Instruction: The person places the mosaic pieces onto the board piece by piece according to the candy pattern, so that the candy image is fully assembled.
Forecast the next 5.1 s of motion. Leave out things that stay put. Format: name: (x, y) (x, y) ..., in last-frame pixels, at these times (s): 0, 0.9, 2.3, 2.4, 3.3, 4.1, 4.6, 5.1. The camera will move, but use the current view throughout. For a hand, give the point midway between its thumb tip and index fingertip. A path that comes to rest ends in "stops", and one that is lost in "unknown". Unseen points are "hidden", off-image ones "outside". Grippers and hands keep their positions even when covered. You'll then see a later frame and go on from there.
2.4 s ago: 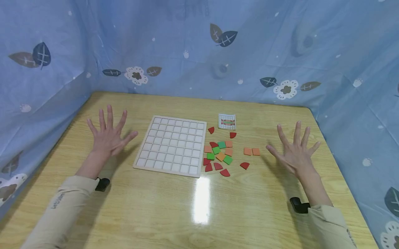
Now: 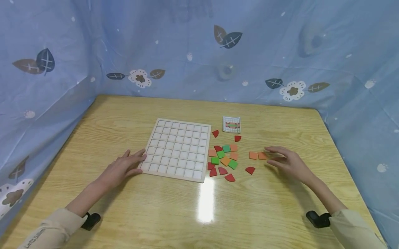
red quarter-circle tile: (238, 138) (238, 138) (232, 140) (233, 140) (233, 141) (207, 139) (202, 140) (202, 140)
right hand: (268, 156) (256, 149) (233, 141) (233, 141) (236, 143) (210, 140) (203, 141) (203, 141)

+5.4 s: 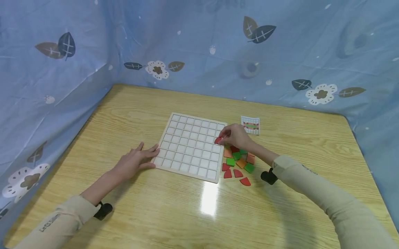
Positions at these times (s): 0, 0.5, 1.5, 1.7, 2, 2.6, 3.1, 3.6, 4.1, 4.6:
orange square tile: (280, 161) (280, 161) (280, 161) (280, 161) (282, 160) (269, 152) (245, 151) (228, 150) (221, 149) (220, 149)
right hand: (221, 141) (222, 142) (265, 151) (282, 159) (286, 161) (272, 154) (248, 153) (230, 151) (222, 151) (221, 151)

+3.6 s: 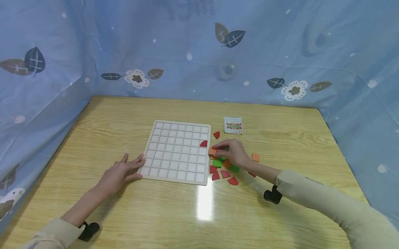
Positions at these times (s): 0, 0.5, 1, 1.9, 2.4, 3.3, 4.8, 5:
orange square tile: (213, 151) (205, 151) stops
right hand: (214, 152) (207, 152) (205, 152) (207, 153) (207, 152) (225, 149) (253, 173) (252, 174)

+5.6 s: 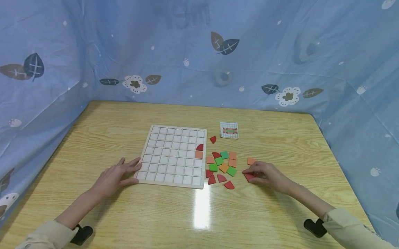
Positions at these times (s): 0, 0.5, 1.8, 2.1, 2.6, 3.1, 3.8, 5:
red quarter-circle tile: (249, 177) (246, 177) (246, 175) (242, 172) (220, 165) (200, 164) stops
right hand: (247, 178) (247, 178) (247, 178) (242, 175) (219, 168) (199, 166) (198, 166) (206, 164)

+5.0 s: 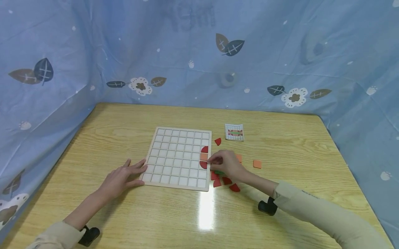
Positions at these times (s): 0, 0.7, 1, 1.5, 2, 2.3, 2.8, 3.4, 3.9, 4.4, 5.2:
green square tile: (237, 174) (237, 174) (237, 174) (237, 174) (238, 171) (233, 164) (212, 157) (219, 159) (233, 161) (240, 152) (246, 149)
right hand: (210, 166) (255, 166) (261, 166) (241, 176) (241, 174) (235, 167) (214, 159) (220, 162) (235, 163) (244, 155) (254, 165)

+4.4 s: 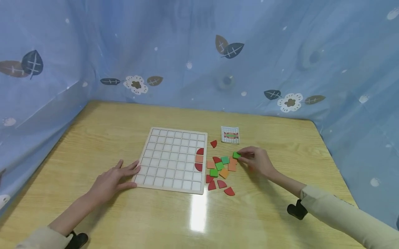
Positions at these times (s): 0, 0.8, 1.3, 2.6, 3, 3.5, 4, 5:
red quarter-circle tile: (229, 192) (229, 192) (230, 186) (200, 166) (192, 164) stops
right hand: (240, 158) (250, 169) (233, 189) (201, 169) (192, 167) (190, 166) (190, 165) (231, 153)

